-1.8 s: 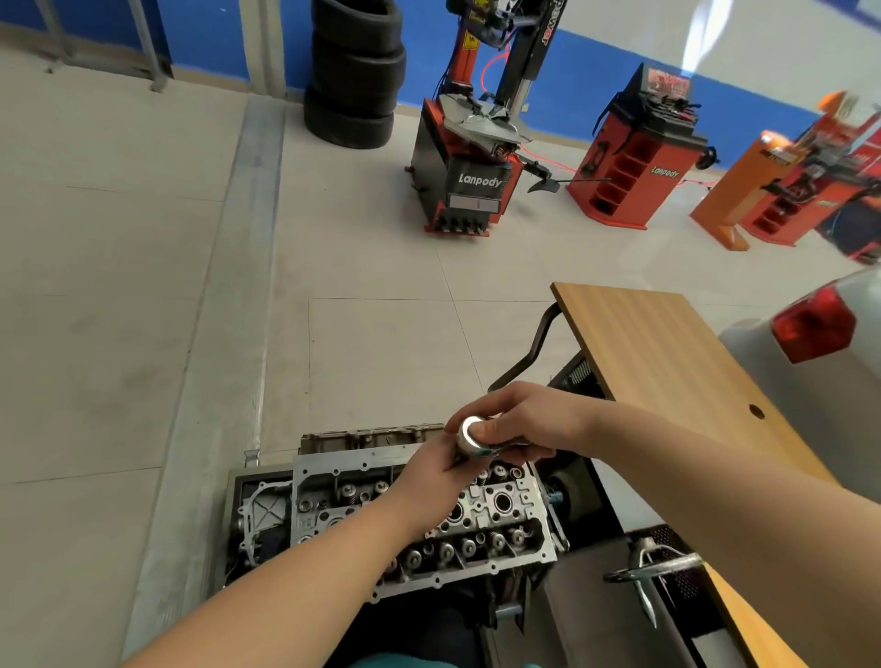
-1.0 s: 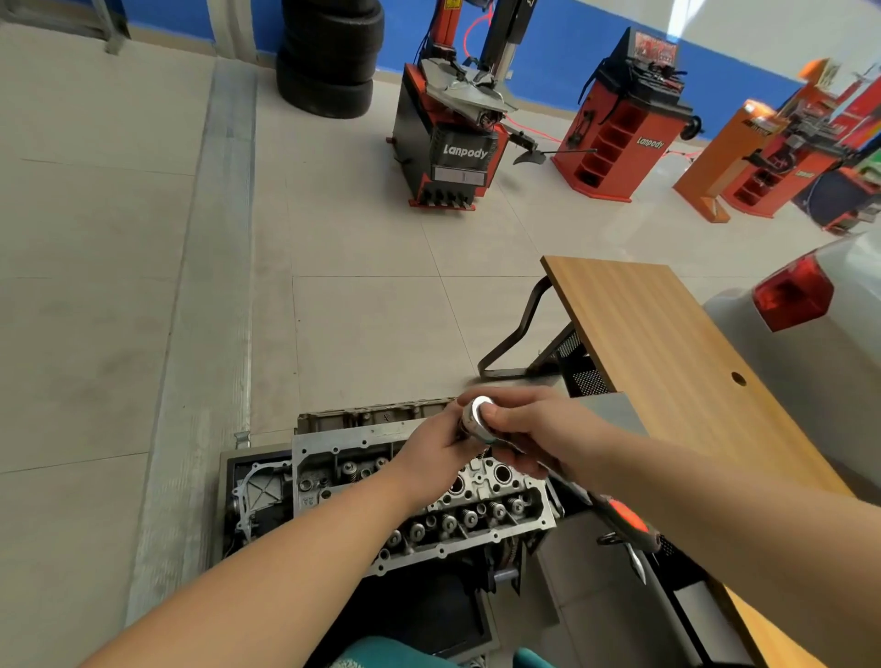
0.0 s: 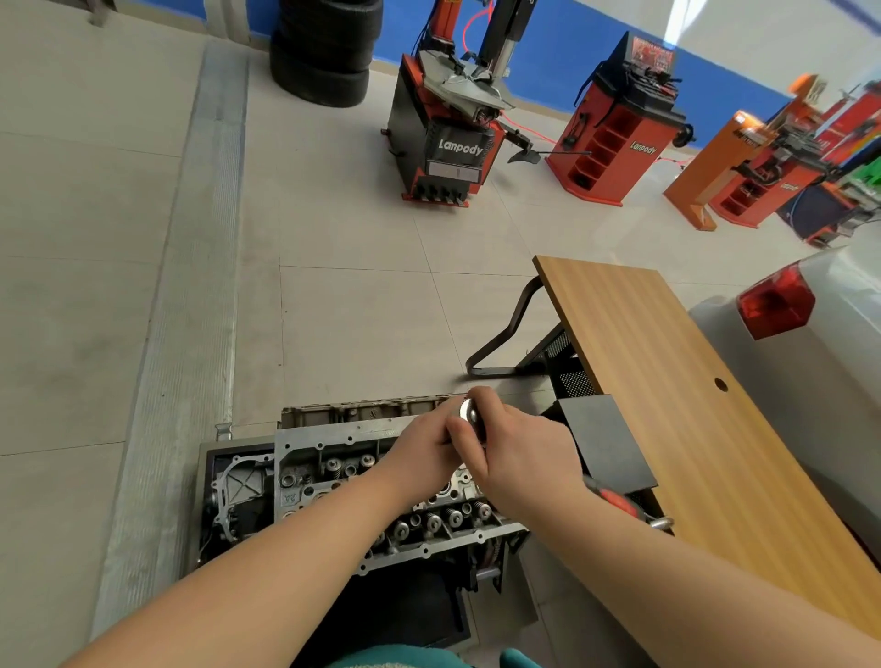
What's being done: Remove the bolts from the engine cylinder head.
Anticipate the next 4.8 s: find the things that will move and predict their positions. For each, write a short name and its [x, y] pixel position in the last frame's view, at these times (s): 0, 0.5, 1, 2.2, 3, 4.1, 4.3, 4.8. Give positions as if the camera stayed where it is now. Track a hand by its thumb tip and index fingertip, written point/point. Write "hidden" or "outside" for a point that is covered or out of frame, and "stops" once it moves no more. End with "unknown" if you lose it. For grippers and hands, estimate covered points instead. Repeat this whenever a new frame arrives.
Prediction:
ratchet wrench with red and black handle: [578, 479] [532, 384] [474, 427] [562, 445] [507, 338] [575, 474] [595, 479] [615, 416]
left hand: [471, 432]/[489, 426] [449, 434]/[459, 423] [449, 435]/[458, 418] [436, 433]/[446, 406] [447, 436]/[446, 421] [431, 432]/[444, 426] [433, 438]/[450, 437] [436, 433]/[440, 433]
right hand: [455, 415]/[474, 413] [447, 435]/[433, 393] [498, 430]/[448, 411] [462, 432]/[463, 406] [481, 402]/[444, 405] [454, 414]/[450, 429] [463, 409]/[469, 436] [575, 393]/[541, 347]

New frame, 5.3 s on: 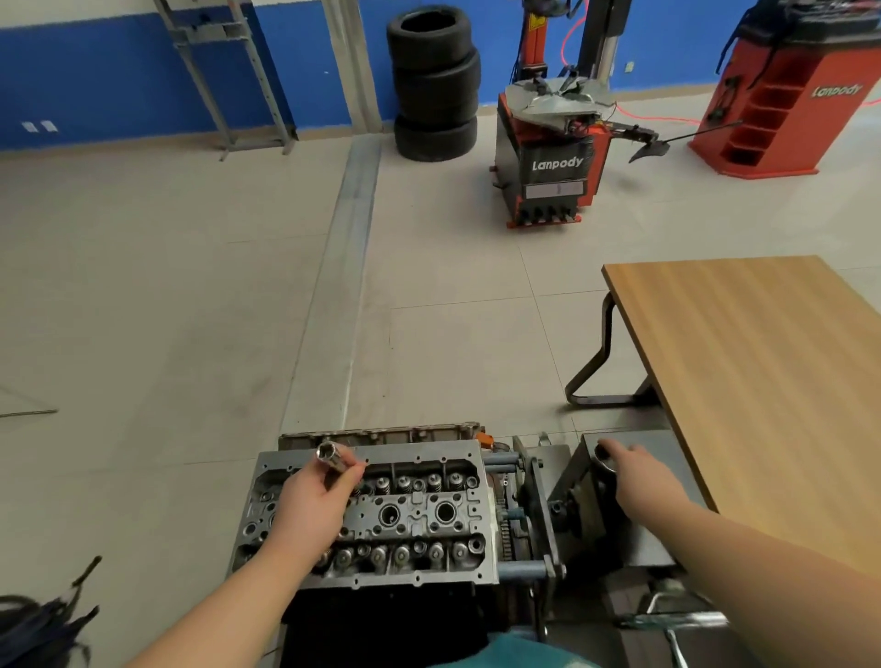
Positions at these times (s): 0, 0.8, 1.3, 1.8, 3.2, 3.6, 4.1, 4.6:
ratchet wrench with red and black handle: [608, 471] [580, 464] stops
chrome socket extension bar: [335, 460] [330, 454] hidden hidden [332, 449] stops
left hand: [359, 465]/[360, 468] [356, 467]/[351, 467] [339, 462]/[343, 462] [347, 467]/[347, 464] [347, 464]/[336, 466] [349, 469]/[343, 461] [349, 474]/[348, 452] [353, 478]/[343, 458]
right hand: [636, 484]/[604, 435] [317, 436]/[333, 426] [338, 457]/[312, 447] [334, 458]/[311, 446] [299, 455]/[304, 440] [303, 454]/[304, 438] [298, 447]/[321, 430] [315, 446]/[332, 432]

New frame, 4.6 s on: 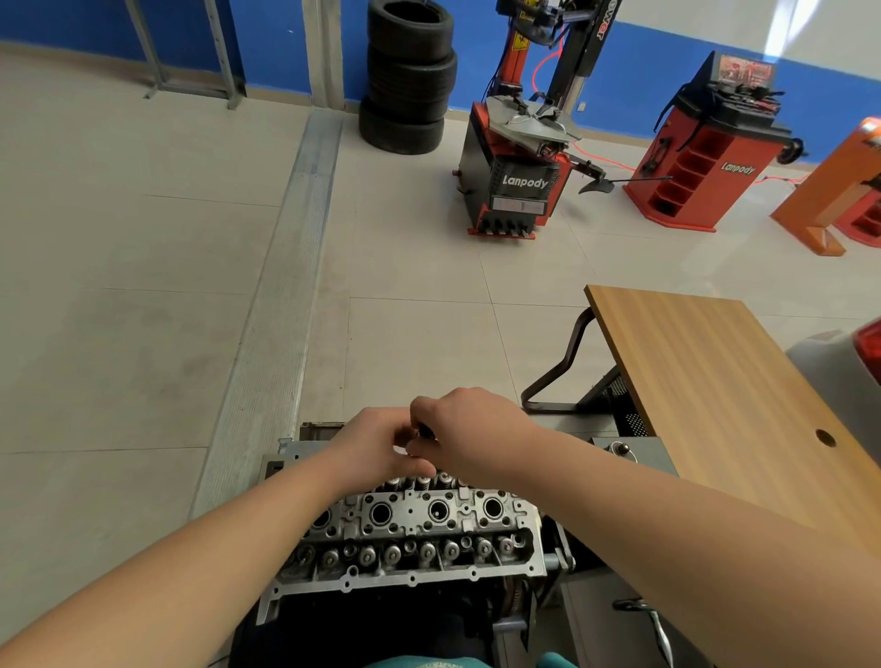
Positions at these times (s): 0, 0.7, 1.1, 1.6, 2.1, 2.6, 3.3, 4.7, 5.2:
chrome socket extension bar: [423, 435] [421, 441] [420, 440] [421, 430] [420, 436] [422, 437] [424, 428] [424, 439] [414, 417]
left hand: [434, 471]/[436, 450] [424, 461]/[429, 451] [429, 459]/[440, 448] [435, 467]/[425, 446] [433, 465]/[429, 447] [425, 459]/[432, 455] [435, 465]/[423, 443] [428, 455]/[435, 452] [427, 431]/[431, 419]
right hand: [414, 437]/[424, 424] [403, 451]/[392, 420] [408, 449]/[392, 427] [409, 435]/[418, 415] [424, 425]/[425, 418] [438, 433]/[421, 432] [413, 426]/[426, 417] [450, 436]/[414, 436] [450, 361]/[442, 376]

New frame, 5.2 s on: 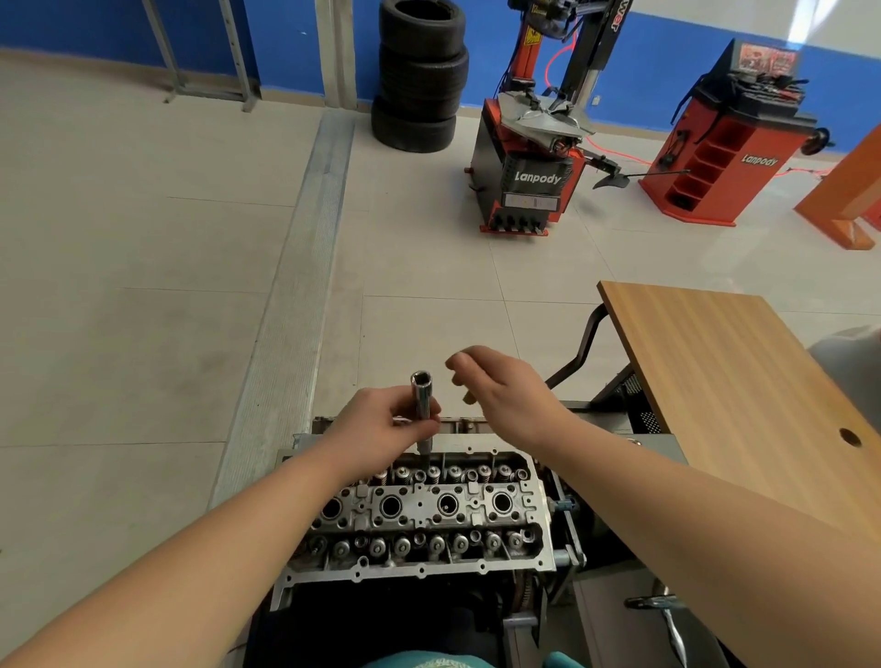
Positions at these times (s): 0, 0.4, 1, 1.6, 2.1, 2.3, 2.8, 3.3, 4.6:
ratchet wrench with red and black handle: [659, 499] [659, 499] [659, 499] [659, 499] [659, 499] [659, 499] [646, 465] [655, 473] [414, 429]
chrome socket extension bar: [423, 410] [358, 392] [306, 415] [349, 427] [355, 426] [359, 427] [349, 436] [349, 442] [371, 440]
left hand: [436, 424]/[439, 412] [372, 393]/[371, 383] [322, 420]/[320, 411] [360, 438]/[362, 431] [365, 438]/[368, 426] [367, 438]/[369, 432] [368, 447]/[366, 443] [371, 447]/[367, 447] [382, 452]/[365, 461]
right hand: [458, 355]/[450, 370] [437, 469]/[429, 468] [413, 471]/[425, 479] [430, 463]/[434, 463] [512, 444]/[505, 452] [558, 445]/[553, 449] [620, 466]/[637, 447] [643, 485]/[647, 464] [367, 392]/[381, 418]

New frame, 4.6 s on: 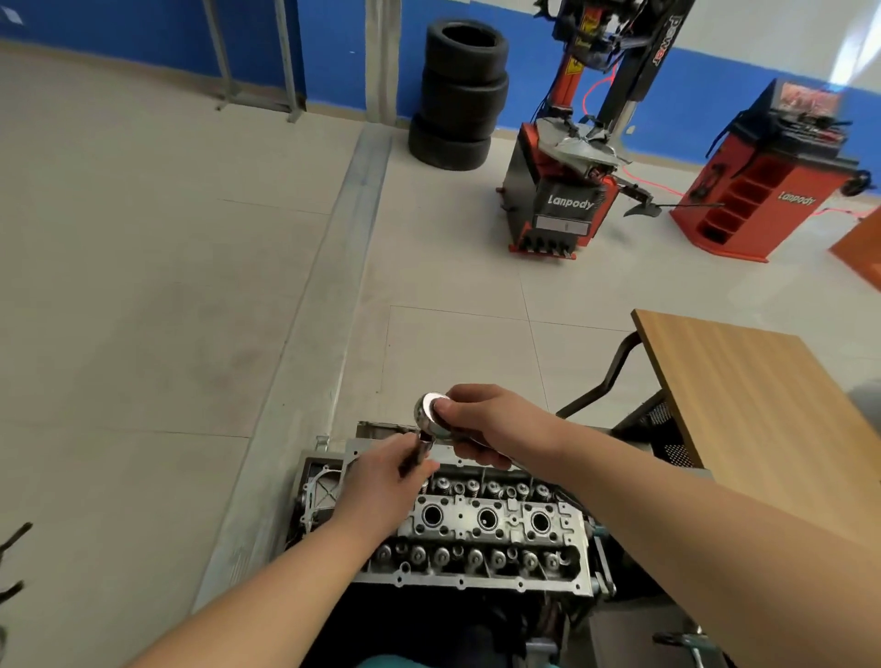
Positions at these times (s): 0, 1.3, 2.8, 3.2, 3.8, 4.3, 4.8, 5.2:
ratchet wrench with red and black handle: [489, 441] [461, 519] [461, 442] [484, 394] [502, 401] [449, 429] [443, 441] [499, 513]
chrome socket extension bar: [423, 448] [417, 449] [421, 464] [411, 462] [419, 447] hidden hidden hidden
left hand: [433, 461]/[416, 468] [429, 457]/[429, 461] [433, 452]/[437, 439] [425, 462]/[424, 446] [422, 453]/[430, 436] [427, 460]/[434, 439] [428, 464]/[437, 446] [421, 462]/[429, 451]
right hand: [435, 402]/[443, 427] [419, 412]/[424, 446] [450, 424]/[436, 413] [448, 411]/[401, 404] [458, 411]/[434, 397] [454, 430]/[412, 407] [470, 442]/[421, 420] [454, 476]/[453, 452]

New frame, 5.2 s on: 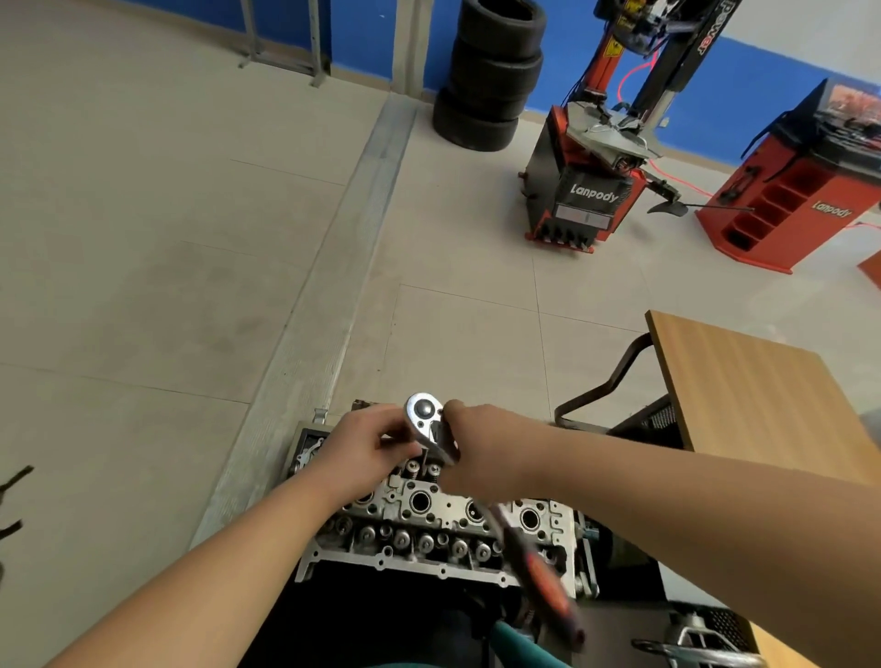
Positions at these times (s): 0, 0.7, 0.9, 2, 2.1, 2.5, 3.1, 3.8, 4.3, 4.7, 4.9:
ratchet wrench with red and black handle: [489, 512] [492, 517] [478, 367] [435, 414] [481, 526] [464, 362] [487, 378] [486, 514] [493, 391] [505, 411] [437, 434]
right hand: [446, 466]/[448, 442] [451, 472]/[454, 446] [462, 399]/[433, 394] [468, 432]/[449, 409] [451, 473]/[449, 446] [434, 404]/[418, 395] [446, 403]/[431, 393] [435, 461]/[421, 430] [447, 422]/[403, 407] [462, 425]/[391, 409] [454, 438]/[409, 420]

